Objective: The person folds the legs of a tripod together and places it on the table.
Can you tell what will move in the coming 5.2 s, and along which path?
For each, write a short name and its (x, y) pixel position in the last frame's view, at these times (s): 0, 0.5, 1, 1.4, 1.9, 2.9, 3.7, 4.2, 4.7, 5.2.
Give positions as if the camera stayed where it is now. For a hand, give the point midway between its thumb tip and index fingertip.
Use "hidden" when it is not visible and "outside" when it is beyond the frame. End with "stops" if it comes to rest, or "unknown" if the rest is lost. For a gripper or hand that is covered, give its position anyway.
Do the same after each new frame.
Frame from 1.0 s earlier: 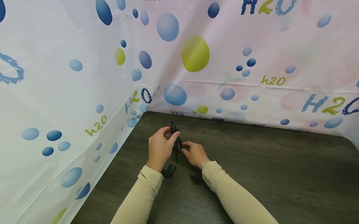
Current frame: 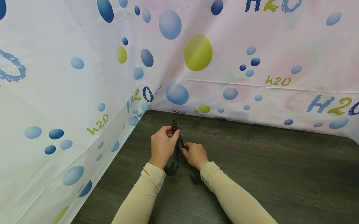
small black tripod: (178, 141) (177, 140) (174, 138) (173, 137) (174, 138) (173, 142) (172, 143) stops
left hand: (176, 130) (172, 128) (165, 126) (158, 127) (156, 129) (154, 135) (153, 137) (153, 138) (153, 140) (153, 142)
right hand: (181, 148) (182, 148) (184, 145) (186, 144) (187, 144) (187, 146) (186, 146) stops

